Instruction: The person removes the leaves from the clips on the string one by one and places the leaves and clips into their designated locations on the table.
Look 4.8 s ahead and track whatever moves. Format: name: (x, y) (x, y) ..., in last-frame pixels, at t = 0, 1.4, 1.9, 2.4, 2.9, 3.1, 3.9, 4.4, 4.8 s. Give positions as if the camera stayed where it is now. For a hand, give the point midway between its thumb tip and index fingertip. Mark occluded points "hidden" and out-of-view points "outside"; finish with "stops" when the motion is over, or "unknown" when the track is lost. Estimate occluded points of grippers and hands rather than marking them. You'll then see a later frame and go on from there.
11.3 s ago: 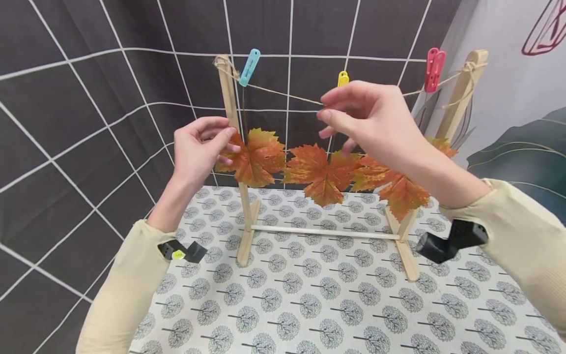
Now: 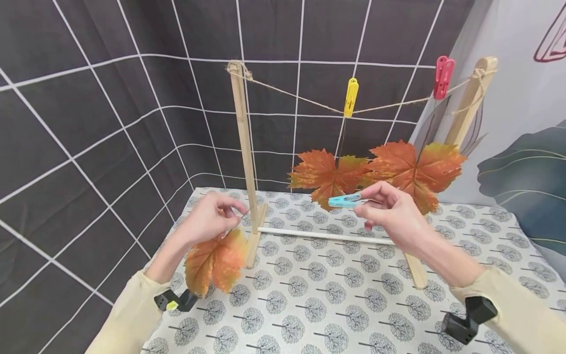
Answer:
orange maple leaf: (216, 260) (214, 289) (216, 293) (219, 300) (222, 303) (222, 305) stops
light blue clothespin: (345, 202) (372, 249) (379, 263) (381, 272) (381, 282) (381, 286) (385, 288) (387, 293) (385, 294)
left hand: (243, 219) (246, 251) (247, 257) (251, 264) (254, 271) (255, 275) (259, 281) stops
right hand: (362, 205) (391, 258) (397, 272) (396, 281) (396, 290) (396, 295) (399, 298) (400, 301) (400, 302)

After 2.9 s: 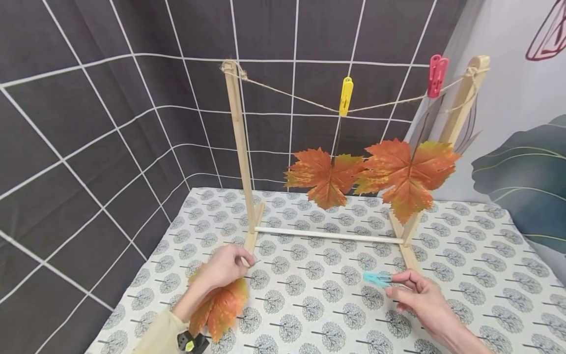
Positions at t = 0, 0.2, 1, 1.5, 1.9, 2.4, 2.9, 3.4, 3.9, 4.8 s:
light blue clothespin: (378, 280) (378, 283) (382, 285) (384, 291) (382, 291) (382, 292) stops
left hand: (252, 271) (253, 274) (256, 280) (258, 283) (257, 284) (257, 284) (258, 284) (258, 284) (258, 284) (266, 239)
right hand: (392, 288) (392, 293) (395, 295) (397, 299) (396, 299) (396, 301) (397, 304) (398, 304) (400, 301) (407, 272)

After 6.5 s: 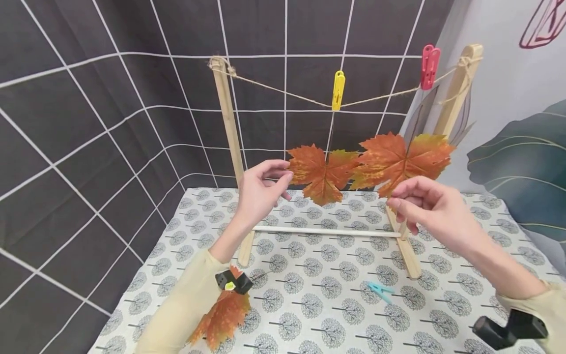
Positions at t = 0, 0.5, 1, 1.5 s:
left hand: (294, 171) (308, 157) (313, 148) (321, 140)
right hand: (397, 202) (392, 177) (386, 153) (379, 132)

